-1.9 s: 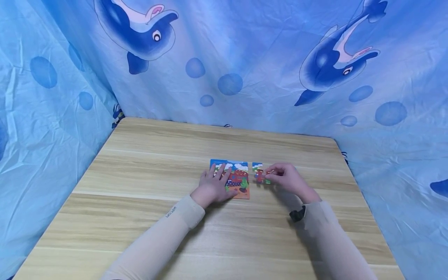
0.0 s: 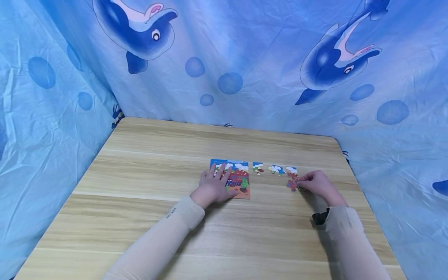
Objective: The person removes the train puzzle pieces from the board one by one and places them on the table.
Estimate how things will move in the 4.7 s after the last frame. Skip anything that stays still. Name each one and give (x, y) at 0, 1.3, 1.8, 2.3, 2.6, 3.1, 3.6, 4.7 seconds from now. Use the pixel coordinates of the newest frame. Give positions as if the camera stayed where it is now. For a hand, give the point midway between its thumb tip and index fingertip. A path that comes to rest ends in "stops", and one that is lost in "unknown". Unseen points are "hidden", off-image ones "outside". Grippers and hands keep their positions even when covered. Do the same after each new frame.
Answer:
right hand: (296, 185) (296, 186) (290, 171) (275, 169) (267, 171) (253, 173) (245, 174) (227, 179)

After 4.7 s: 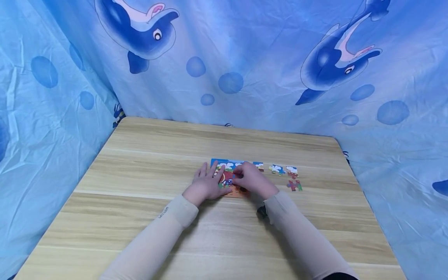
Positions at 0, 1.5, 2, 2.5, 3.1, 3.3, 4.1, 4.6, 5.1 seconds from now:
red puzzle piece with blue train wheels: (230, 179) (233, 178) (230, 174) (238, 172) (264, 176) (270, 179) (281, 186) stops
right hand: (227, 179) (229, 175) (229, 173) (239, 168) (265, 173) (271, 175) (281, 182) (278, 184) (277, 185)

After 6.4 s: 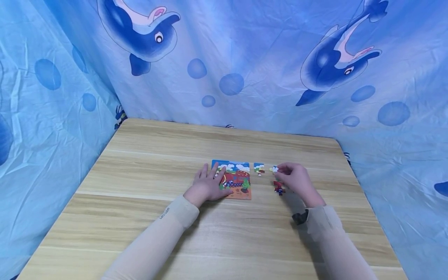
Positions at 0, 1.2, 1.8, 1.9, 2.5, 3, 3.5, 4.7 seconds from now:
right hand: (273, 173) (248, 168) (238, 171) (236, 172) (220, 176) (217, 180) (218, 177) (221, 174)

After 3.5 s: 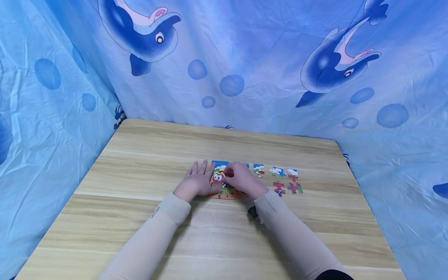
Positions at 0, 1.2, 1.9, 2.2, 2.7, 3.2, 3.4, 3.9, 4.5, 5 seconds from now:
puzzle piece with train face: (219, 178) (221, 177) (242, 173) (251, 176) (261, 184) (260, 183) (260, 182) (260, 182) (260, 183) hidden
right hand: (218, 178) (221, 175) (242, 172) (252, 174) (261, 181) (259, 183) (259, 183) (258, 184) (257, 182) (248, 181)

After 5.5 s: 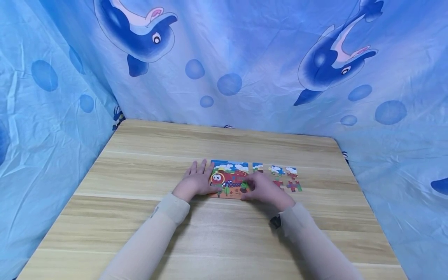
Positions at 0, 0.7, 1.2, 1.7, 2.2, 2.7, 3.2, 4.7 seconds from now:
orange corner puzzle piece with cactus and rock: (243, 191) (243, 191) (243, 191) (244, 190) (245, 189) (256, 186) (270, 189) (301, 202)
right hand: (237, 191) (237, 191) (236, 191) (237, 189) (240, 186) (254, 184) (269, 186) (301, 202)

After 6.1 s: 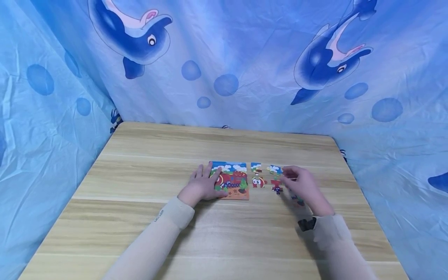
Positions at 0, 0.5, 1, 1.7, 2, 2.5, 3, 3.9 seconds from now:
orange edge puzzle piece with small cactus: (230, 194) (230, 194) (230, 194) (230, 194) (230, 194) (228, 193) (227, 192) (239, 189)
right hand: (279, 175) (260, 179) (242, 185) (226, 190) (223, 193) (224, 189) (223, 189) (239, 185)

